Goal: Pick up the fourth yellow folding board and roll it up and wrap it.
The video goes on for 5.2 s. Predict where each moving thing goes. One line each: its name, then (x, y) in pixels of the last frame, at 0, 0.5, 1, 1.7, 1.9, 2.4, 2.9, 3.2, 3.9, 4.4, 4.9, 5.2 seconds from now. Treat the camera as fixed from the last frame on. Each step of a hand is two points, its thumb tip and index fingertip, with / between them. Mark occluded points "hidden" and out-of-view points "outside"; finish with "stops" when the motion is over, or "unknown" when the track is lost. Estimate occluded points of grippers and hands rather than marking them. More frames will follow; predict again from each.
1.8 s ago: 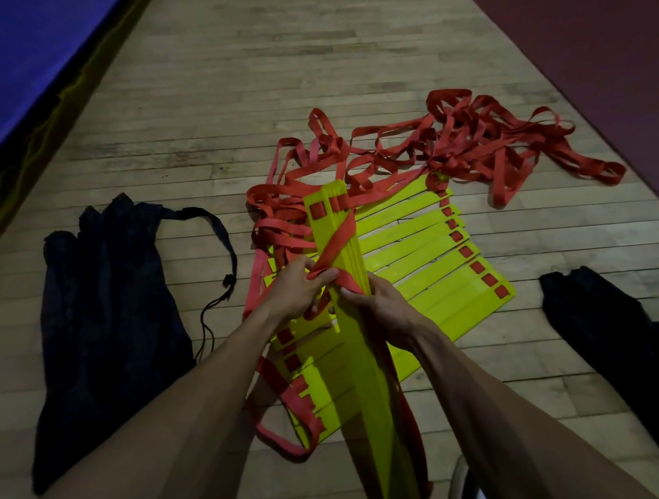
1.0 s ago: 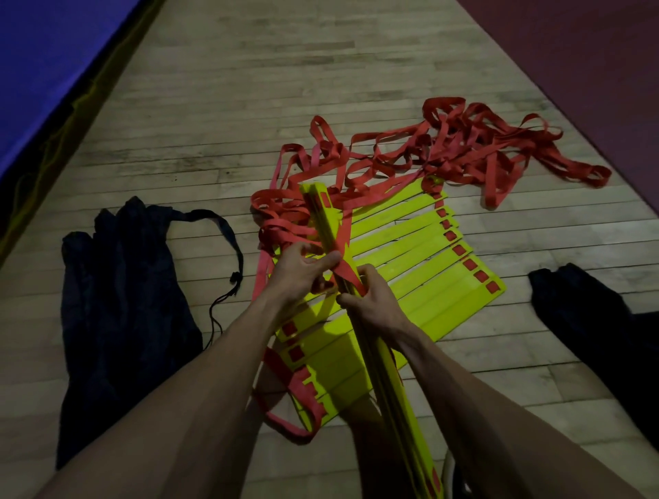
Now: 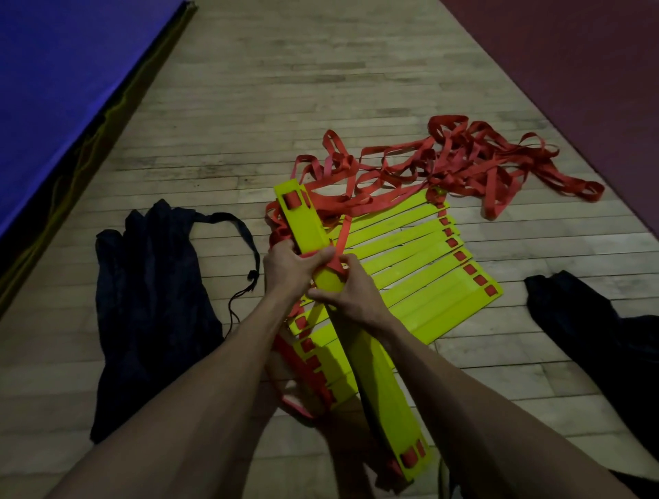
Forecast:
yellow slat bundle with red strap: (340, 298) (345, 294) (341, 291) (331, 265) (316, 283) (325, 314) (320, 320) (327, 318) (337, 306) (317, 305) (314, 277) (310, 270)
left hand: (334, 245)/(317, 251) (336, 255)/(331, 264) (339, 253)/(315, 243) (327, 224)/(318, 237) (313, 224)/(302, 232) (325, 265)/(316, 266) (318, 275)/(305, 279) (323, 281)/(306, 308) (331, 271)/(320, 284) (314, 276)/(305, 275) (310, 260)/(296, 262) (310, 259)/(300, 263)
right hand: (305, 296)/(329, 264) (322, 292)/(327, 270) (320, 278)/(326, 283) (323, 233)/(313, 240) (286, 268)/(306, 255) (313, 300)/(311, 296) (315, 304)/(318, 322) (337, 292)/(316, 325) (319, 310)/(330, 310) (311, 302)/(310, 321) (315, 281)/(338, 270) (318, 278)/(314, 305)

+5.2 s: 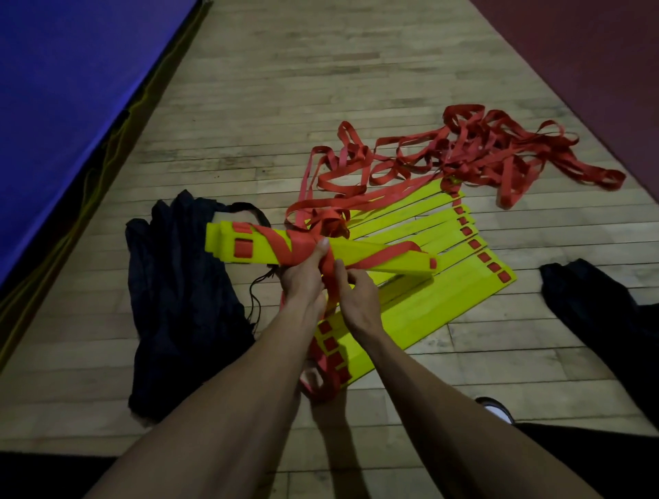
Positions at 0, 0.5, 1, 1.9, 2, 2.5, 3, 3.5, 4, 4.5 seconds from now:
yellow slat bundle with red strap: (329, 253) (351, 258) (360, 285) (338, 303) (335, 303) (337, 285) (332, 290) (318, 304) (315, 293) (311, 301)
left hand: (330, 242)/(319, 247) (347, 293)/(349, 277) (336, 274)/(347, 295) (357, 308)/(347, 312) (355, 310)/(337, 310) (346, 306)/(320, 292) (340, 315)/(318, 290) (302, 327)/(307, 297) (291, 313)/(305, 290) (286, 321)/(293, 306)
right hand: (337, 260)/(332, 287) (355, 255)/(347, 269) (362, 284)/(354, 291) (356, 293)/(359, 306) (362, 289)/(362, 302) (355, 278)/(356, 283) (351, 264)/(353, 266) (379, 245)/(395, 236) (394, 238)/(410, 228) (419, 234)/(413, 245)

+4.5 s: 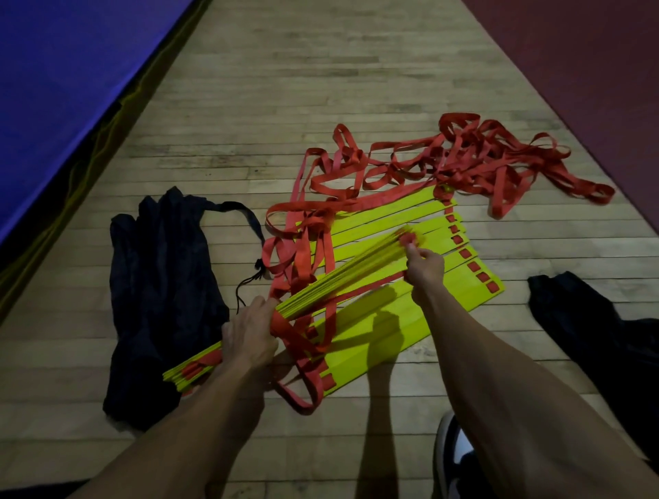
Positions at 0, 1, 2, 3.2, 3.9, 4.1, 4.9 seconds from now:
yellow slat bundle with red strap: (297, 306) (292, 310) (293, 312) (308, 290) (313, 298) (320, 311) (316, 334)
left hand: (270, 326)/(278, 311) (260, 329)/(274, 305) (256, 335)/(270, 312) (308, 331)/(304, 308) (297, 288)/(312, 296) (307, 297)/(318, 314) (299, 334)/(312, 340)
right hand: (409, 242)/(403, 252) (431, 251)/(423, 267) (438, 256)/(431, 262) (308, 313)/(319, 331) (321, 295)/(320, 317) (325, 298)/(328, 316) (329, 343)/(344, 358)

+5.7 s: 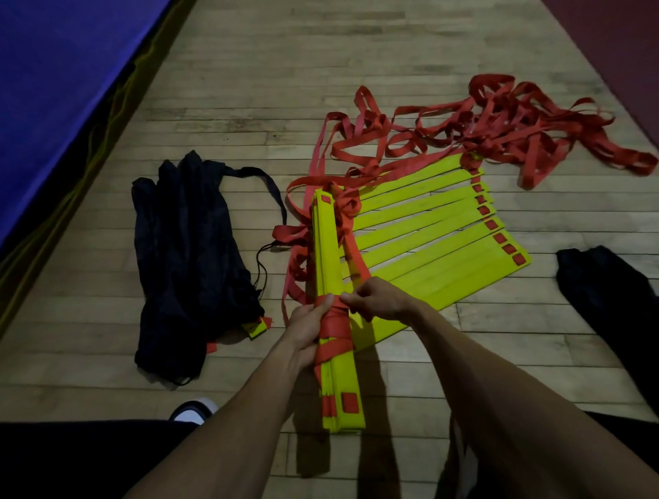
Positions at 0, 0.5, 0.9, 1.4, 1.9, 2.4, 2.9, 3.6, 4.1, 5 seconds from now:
yellow slat bundle with red strap: (332, 298) (324, 300) (319, 301) (319, 311) (317, 313) (337, 322) (350, 320) (347, 316) (319, 311) (312, 316)
left hand: (335, 298)/(341, 307) (313, 285)/(324, 294) (321, 293)/(326, 294) (307, 311)/(320, 303) (339, 296)/(313, 300) (318, 297)/(327, 304) (325, 339)/(332, 343) (361, 343)/(350, 337) (309, 308)/(327, 316) (333, 313)/(317, 309)
right hand: (339, 294)/(355, 314) (328, 280)/(343, 300) (334, 286)/(353, 307) (325, 293)/(346, 313) (326, 299)/(344, 314) (336, 303)/(353, 322) (346, 305)/(356, 323) (373, 292)/(377, 311) (353, 307)/(368, 318) (317, 296)/(335, 307)

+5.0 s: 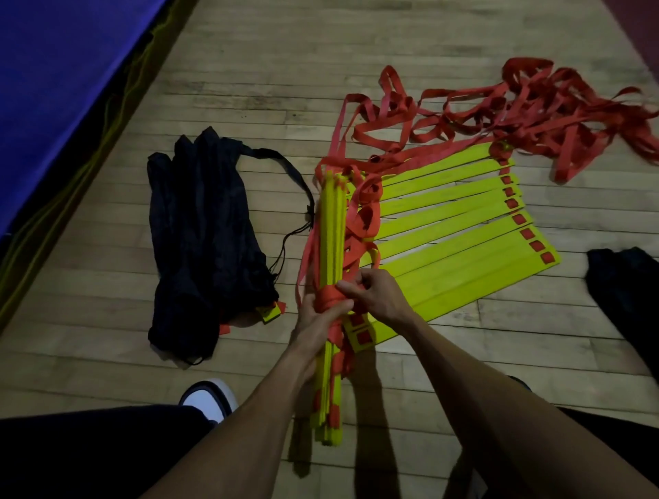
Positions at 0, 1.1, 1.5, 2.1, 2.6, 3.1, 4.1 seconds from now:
yellow slat bundle with red strap: (329, 303) (336, 309) (333, 314) (346, 312) (340, 314) (331, 312) (333, 318)
left hand: (353, 302)/(335, 297) (346, 311)/(342, 307) (320, 301)/(339, 306) (351, 307)/(354, 304) (347, 321)/(348, 315) (360, 312)/(329, 302) (344, 306)/(340, 312)
right hand: (336, 284)/(354, 296) (347, 291)/(362, 308) (349, 293)/(376, 311) (351, 293)/(367, 319) (356, 300)/(373, 311) (343, 290)/(366, 307) (357, 300)/(375, 317)

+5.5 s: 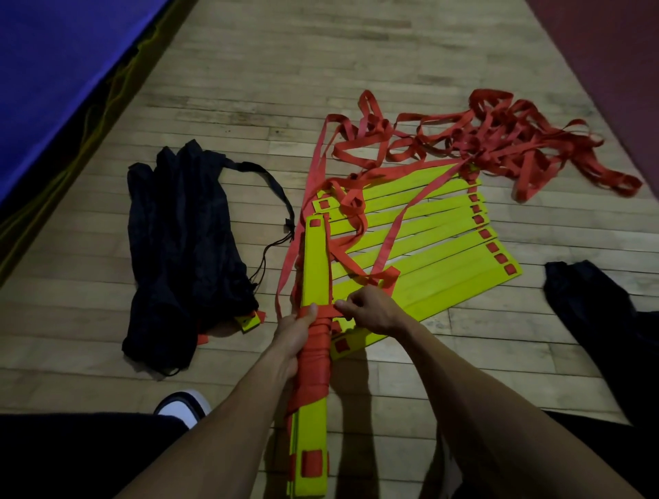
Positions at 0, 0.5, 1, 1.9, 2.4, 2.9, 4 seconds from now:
yellow slat bundle with red strap: (315, 334) (315, 336) (314, 347) (302, 322) (310, 324) (308, 324) (316, 329)
left hand: (319, 305)/(322, 320) (321, 296)/(330, 315) (320, 322)/(320, 325) (315, 295)/(306, 292) (326, 281)/(318, 290) (321, 298)/(319, 301) (297, 272)/(307, 279)
right hand: (334, 300)/(350, 320) (323, 297)/(342, 319) (329, 315)/(334, 327) (334, 287)/(345, 303) (324, 268)/(337, 296) (325, 302)/(333, 294) (318, 272)/(331, 282)

